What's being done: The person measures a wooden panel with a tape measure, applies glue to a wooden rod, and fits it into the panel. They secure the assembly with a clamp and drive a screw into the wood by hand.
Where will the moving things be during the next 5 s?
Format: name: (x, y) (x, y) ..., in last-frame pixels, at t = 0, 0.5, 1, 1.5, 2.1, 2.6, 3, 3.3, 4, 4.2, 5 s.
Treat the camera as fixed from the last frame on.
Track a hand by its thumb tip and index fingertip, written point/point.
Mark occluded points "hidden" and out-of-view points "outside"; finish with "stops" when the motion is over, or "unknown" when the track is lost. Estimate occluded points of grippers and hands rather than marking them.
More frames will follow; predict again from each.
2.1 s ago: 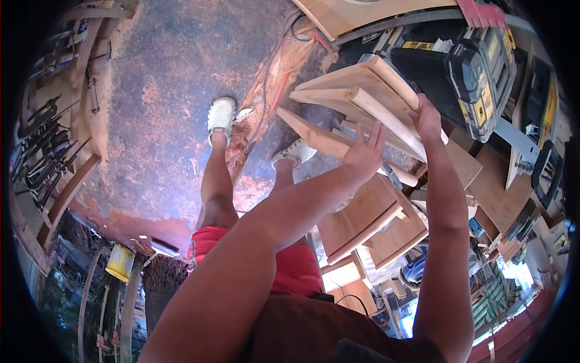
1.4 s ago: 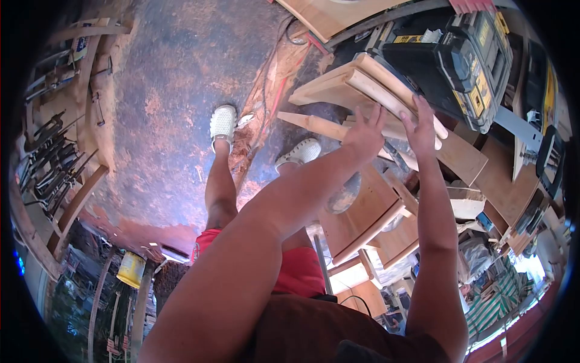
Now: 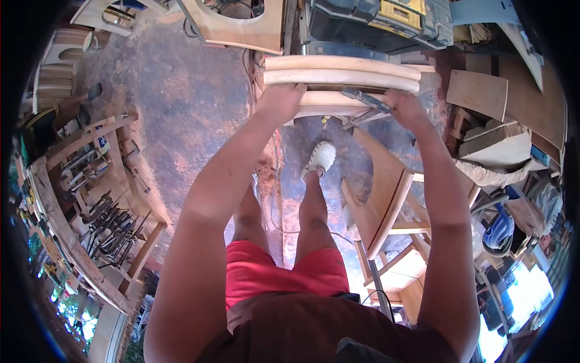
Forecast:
arched wooden panel with rod: hidden hidden hidden (64, 262) (64, 262) (64, 262) (64, 262) (64, 262) (64, 268) (61, 272) (47, 268)
bar clamp with yellow handle: hidden hidden hidden (68, 263) (68, 263) (68, 263) (68, 263) (68, 263) (65, 268) (62, 272) (54, 266)
wooden panel with metal clamp: (335, 102) (320, 102) (320, 102) hidden hidden hidden hidden hidden hidden hidden hidden
left hand: (295, 105)/(298, 90) (230, 264)/(217, 250) (205, 284)/(198, 272) (172, 319)/(174, 317) (197, 321)/(199, 320) (142, 314)/(143, 313) (119, 300)/(120, 299) (99, 290)/(99, 289) (66, 274)/(64, 270) (62, 279)/(60, 276) (47, 278)/(42, 277)
right hand: (391, 108)/(390, 96) (397, 115)/(400, 93) (289, 241)/(279, 219) (144, 310)/(130, 302) (117, 315)/(113, 313) (112, 307)/(106, 306) (95, 298)/(92, 297) (88, 290)/(81, 286) (80, 291)/(74, 286) (75, 295)/(68, 290) (56, 295)/(52, 292)

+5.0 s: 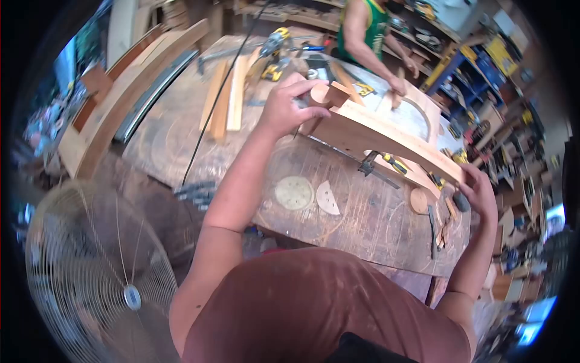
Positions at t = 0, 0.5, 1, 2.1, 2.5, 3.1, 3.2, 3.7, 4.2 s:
arched wooden panel with rod: (362, 134) (378, 117) (367, 126) (370, 139) (369, 139) (358, 132) (357, 130) (358, 127) (368, 131)
bar clamp with yellow handle: (370, 164) (374, 156) (372, 175) (370, 182) (370, 177) (363, 180) (363, 179) (362, 175) (371, 176)
left hand: (328, 117)/(325, 81) (351, 81)/(348, 65) (355, 78)/(351, 63) (351, 102)/(352, 81) (353, 97)/(354, 78) (321, 138)/(314, 120) (322, 137)/(315, 121) (326, 128)/(321, 112) (341, 107)/(338, 85)
right hand: (459, 185)/(460, 166) (458, 151)/(470, 141) (456, 152)/(463, 141) (450, 174)/(470, 160) (402, 193)/(413, 181) (386, 182)/(390, 177) (386, 181)/(390, 178) (396, 182)/(410, 169) (411, 197)/(428, 185)

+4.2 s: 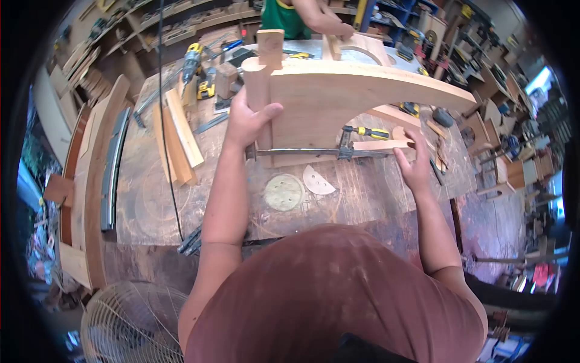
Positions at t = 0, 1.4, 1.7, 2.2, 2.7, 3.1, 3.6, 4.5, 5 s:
arched wooden panel with rod: (322, 104) (358, 215) (363, 212) (362, 201) (357, 212) (351, 213) (346, 213) (376, 205) (392, 193)
bar clamp with yellow handle: (346, 145) hidden hidden hidden hidden hidden hidden (405, 188) (410, 178)
left hand: (282, 103)/(269, 79) (326, 265)/(294, 232) (326, 251)/(289, 233) (325, 240)/(280, 210) (323, 247)/(284, 231) (308, 238)/(286, 233) (302, 236)/(286, 231) (314, 255)/(276, 219) (307, 255)/(263, 223)
right hand: (395, 148)/(406, 129) (454, 198)/(448, 179) (442, 202)/(448, 181) (442, 195)/(449, 175) (440, 202)/(446, 184) (441, 202)/(446, 184) (441, 201)/(446, 182) (448, 201)/(453, 182) (467, 185)/(461, 167)

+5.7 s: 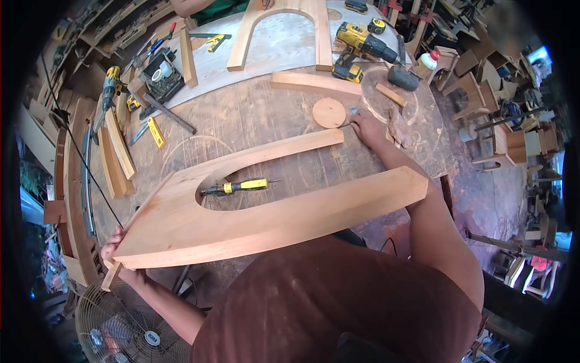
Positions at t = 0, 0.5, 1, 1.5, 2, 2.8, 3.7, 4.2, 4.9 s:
arched wooden panel with rod: (192, 213) (186, 212) (182, 208) (188, 214) (143, 240) (118, 237) (119, 246) (126, 254) (142, 249)
black screw: hidden (356, 149) (356, 147) hidden hidden (109, 268) (105, 265) (94, 247) (94, 247)
left hand: (128, 255)/(113, 243) (120, 251)/(109, 239) (120, 253)/(105, 234) (130, 258)/(109, 234) (136, 249)/(112, 238) (128, 249)/(110, 239) (126, 252)/(112, 243) (128, 252)/(112, 243) (142, 252)/(117, 234)
right hand: (353, 123)/(353, 119) (366, 149)/(370, 148) (358, 151)/(362, 147) (391, 129)/(388, 124) (213, 173)/(210, 145) (115, 269)/(104, 265) (108, 270)/(104, 261) (94, 247)/(99, 241) (97, 249)/(95, 238)

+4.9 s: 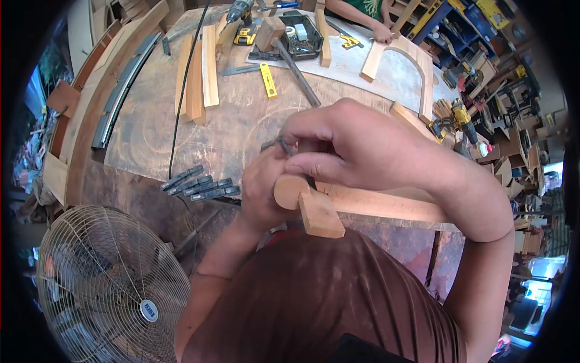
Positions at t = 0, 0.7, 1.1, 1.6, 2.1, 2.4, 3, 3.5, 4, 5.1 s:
arched wooden panel with rod: (372, 198) (346, 188) (347, 185) (353, 176) (346, 154) (342, 142) (345, 150) (355, 158) (354, 164) (349, 166)
bar clamp with yellow handle: hidden (390, 183) (390, 180) (392, 170) (383, 149) (377, 136) (385, 142) (393, 148) (392, 153) (388, 156)
black screw: (292, 156) (349, 124) (338, 137) (343, 138) stops
black tray of screws: (300, 37) (300, 37) (300, 37) (300, 37) (302, 35) (302, 35) (320, 90) stops
left hand: (325, 201)/(303, 161) (306, 209)/(296, 195) (306, 212)/(295, 197) (306, 215)/(294, 198) (299, 193)/(296, 189) (303, 185)/(300, 178) (301, 188)/(298, 185) (297, 183)/(292, 188) (290, 184)/(285, 192) (306, 188)/(296, 177)
right hand: (294, 163)/(295, 144) (353, 127)/(354, 125) (340, 137)/(343, 129) (313, 107)/(312, 96) (290, 67)/(298, 49) (291, 69)/(296, 51) (323, 104)/(325, 104) (325, 112)/(323, 112) (324, 104)/(322, 105) (319, 85)/(322, 87)

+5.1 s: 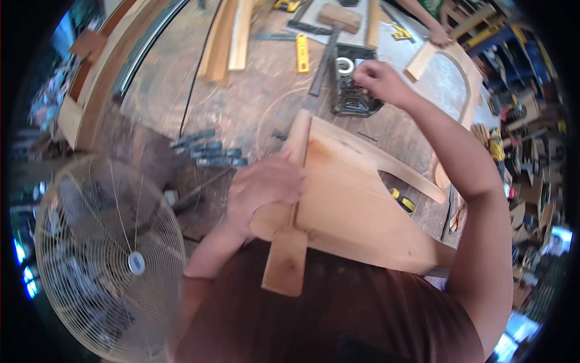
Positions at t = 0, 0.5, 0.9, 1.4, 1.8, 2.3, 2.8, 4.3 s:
arched wooden panel with rod: (353, 195) (331, 230) (333, 239) (337, 237) (337, 238) (337, 239) (333, 238) (347, 235)
thin metal drill bit: hidden (295, 210) (287, 217) (290, 214) (289, 216) (287, 217) (286, 217) (285, 226)
left hand: (298, 206)/(291, 191) (294, 220)/(287, 202) (293, 224)/(285, 206) (294, 226)/(285, 206) unknown
right hand: (355, 75)/(357, 78) (312, 206)/(322, 194) (298, 208)/(302, 193) (299, 207)/(309, 193) (297, 209)/(309, 194) (299, 204)/(307, 202) (297, 204)/(302, 198) (297, 230)/(284, 219)

